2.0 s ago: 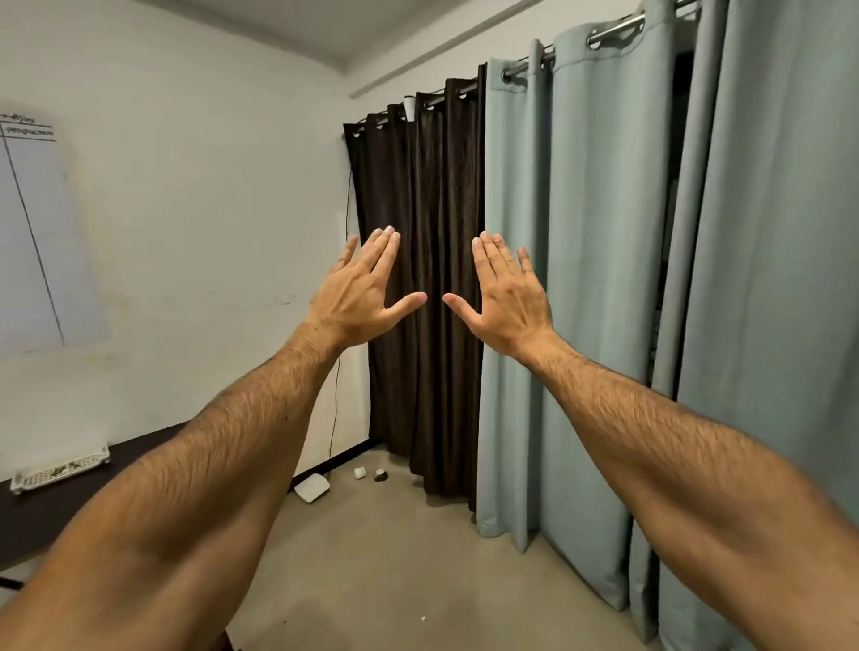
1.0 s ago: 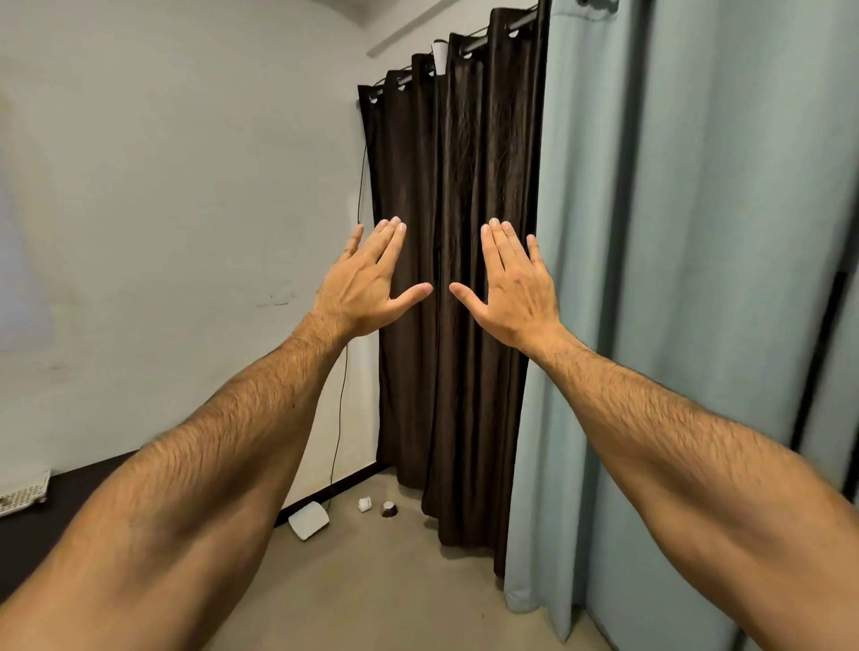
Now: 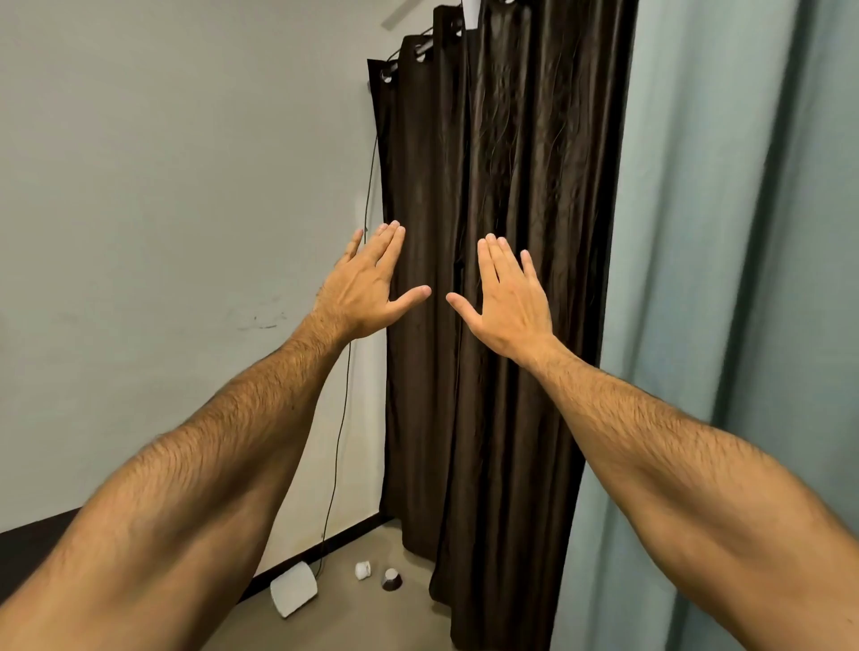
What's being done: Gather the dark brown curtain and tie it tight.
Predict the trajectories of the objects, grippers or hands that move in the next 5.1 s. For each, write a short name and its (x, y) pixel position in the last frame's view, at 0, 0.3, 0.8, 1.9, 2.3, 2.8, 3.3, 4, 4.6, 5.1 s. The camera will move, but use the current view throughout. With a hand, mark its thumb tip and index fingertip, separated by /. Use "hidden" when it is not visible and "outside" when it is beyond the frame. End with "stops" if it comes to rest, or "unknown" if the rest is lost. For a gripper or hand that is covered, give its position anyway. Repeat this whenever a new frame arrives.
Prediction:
dark brown curtain panel: (421, 289) (421, 289) (421, 289) (421, 289) (421, 289) (422, 284) (425, 280) (424, 286) (405, 274) (395, 265)
left hand: (424, 285)/(397, 228) (420, 274)/(401, 230) (415, 273)/(399, 239) (404, 263)/(392, 244) (402, 267)/(394, 254) (404, 275)/(394, 259) (408, 270)/(392, 261) (408, 271)/(402, 274) (395, 258)/(389, 253) (380, 256)/(384, 258)
right hand: (453, 293)/(488, 242) (442, 277)/(472, 238) (431, 270)/(454, 240) (443, 271)/(462, 251) (443, 274)/(463, 256) (450, 285)/(464, 279) (440, 270)/(451, 274) (421, 281)/(437, 277) (401, 268)/(408, 264) (381, 268)/(381, 268)

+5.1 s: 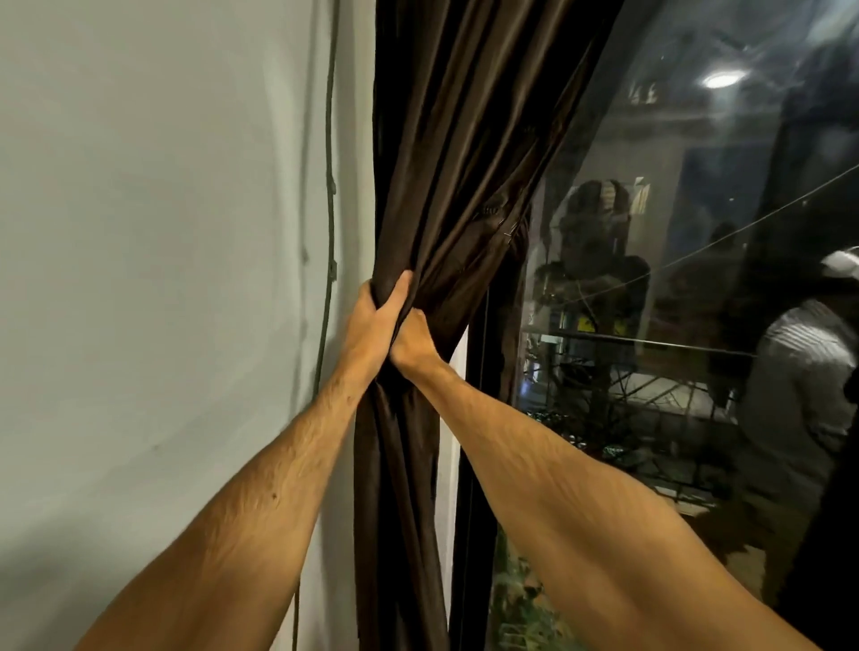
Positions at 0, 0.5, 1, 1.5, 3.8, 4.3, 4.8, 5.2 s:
dark brown curtain panel: (409, 295) (476, 304) (616, 301) (764, 316) (550, 301) (542, 306) (533, 310) (540, 301)
left hand: (406, 275)/(394, 278) (474, 295)/(469, 295) (656, 281)/(642, 313) outside/(810, 334) unknown
right hand: (384, 311)/(372, 308) (469, 349)/(483, 334) (694, 307)/(711, 286) outside (503, 315)/(506, 322) unknown

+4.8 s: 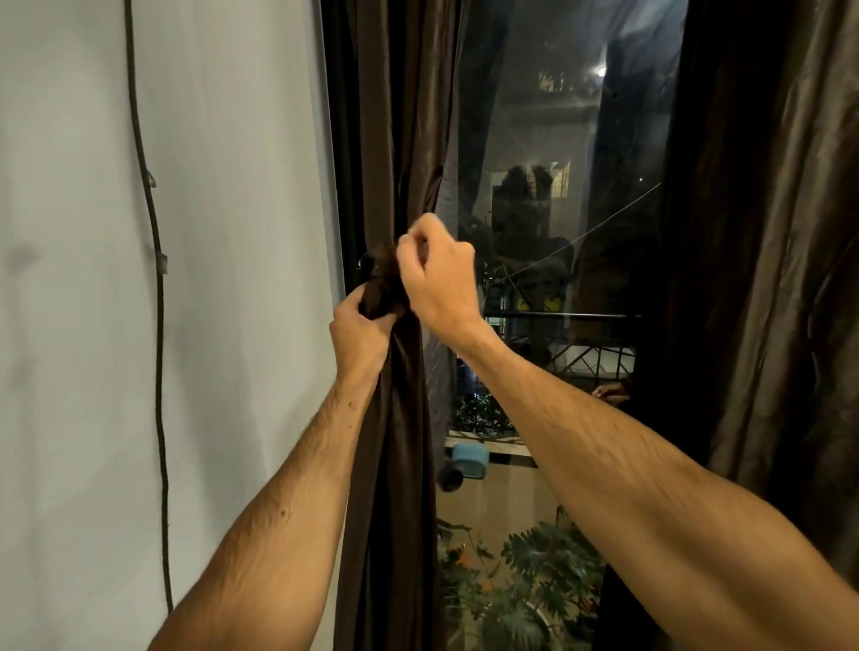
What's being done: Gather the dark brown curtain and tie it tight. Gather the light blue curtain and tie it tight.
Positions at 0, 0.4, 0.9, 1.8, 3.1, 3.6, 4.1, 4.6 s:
dark brown curtain panel: (392, 289) (402, 280) (402, 279) (409, 269) (412, 269) (413, 273) (420, 271) (424, 259)
left hand: (402, 302)/(390, 284) (412, 314)/(400, 296) (413, 316)/(404, 300) (418, 302)/(404, 280) (404, 291)/(401, 277) (418, 305)/(411, 296) (426, 291)/(390, 274) (497, 257)/(431, 209)
right hand: (409, 236)/(410, 249) (412, 282)/(389, 297) (413, 281)/(401, 274) (410, 216)/(412, 211) (438, 257)/(437, 265) (430, 257)/(416, 252) (449, 263)/(434, 229) (521, 255)/(561, 200)

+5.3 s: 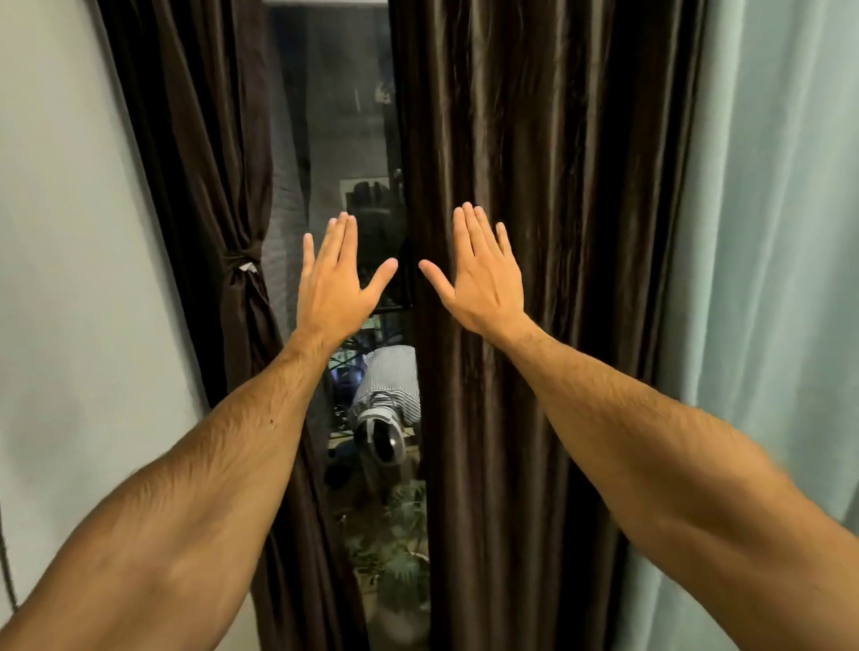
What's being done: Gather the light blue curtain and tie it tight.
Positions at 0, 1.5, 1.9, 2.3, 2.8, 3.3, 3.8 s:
dark brown curtain panel: (544, 289) (537, 255) (520, 253) (480, 262) (451, 253) (417, 239) (367, 257)
left hand: (391, 263)/(347, 218) (476, 252)/(441, 239) (511, 269)/(477, 250) (467, 264)/(459, 246) (395, 261)/(397, 248) (401, 266)/(408, 254) (355, 266)/(355, 256)
right hand: (427, 259)/(466, 211) (612, 261)/(630, 258) (534, 241)/(534, 241) (442, 222)/(455, 230) (505, 191)/(546, 209) (388, 187)/(420, 187) (347, 238)/(356, 214)

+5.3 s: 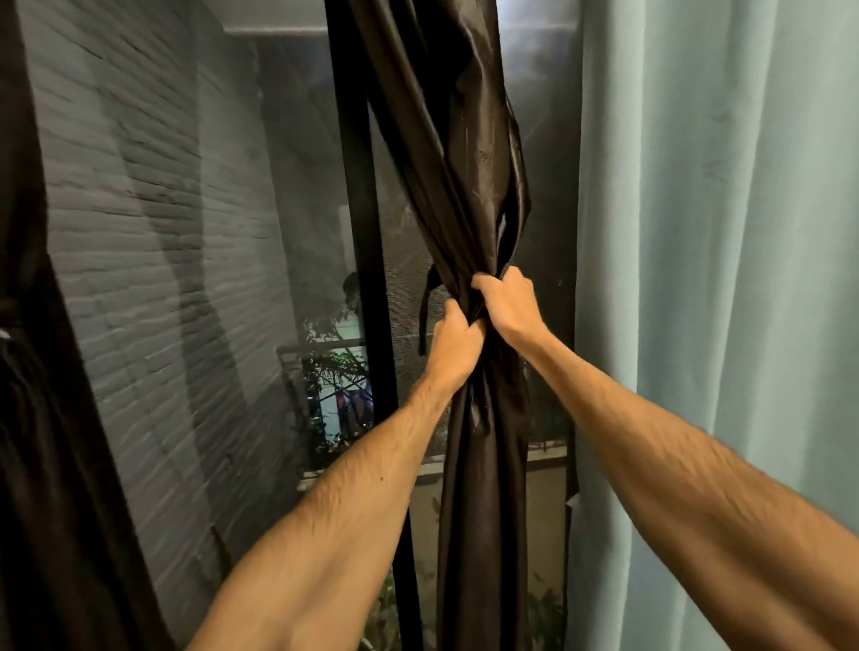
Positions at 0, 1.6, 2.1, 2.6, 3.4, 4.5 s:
dark brown curtain panel: (483, 309) (309, 350) (267, 351) (293, 337) (298, 346) (320, 345)
right hand: (477, 280)/(476, 291) (251, 337)/(262, 335) (209, 335)/(206, 327) (279, 328)/(267, 331) (312, 354)/(323, 359) (364, 350)/(367, 357)

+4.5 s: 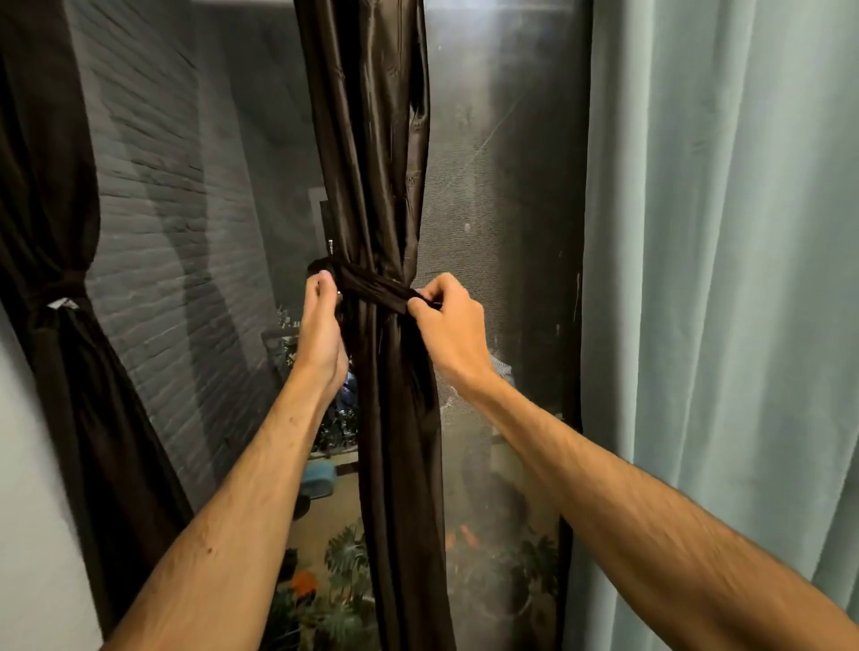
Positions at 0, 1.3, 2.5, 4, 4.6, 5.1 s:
dark brown curtain panel: (378, 298) (378, 290) (383, 293) (390, 286) (387, 282) (384, 281)
left hand: (333, 272)/(345, 273) (364, 286)/(371, 271) (392, 313)/(380, 280) (389, 290)/(394, 274) (402, 292)/(393, 273) (395, 296)/(397, 273)
right hand: (419, 300)/(423, 306) (411, 290)/(416, 297) (431, 283)/(427, 286) (394, 321)/(411, 311) (428, 280)/(418, 299) (408, 287)/(398, 275)

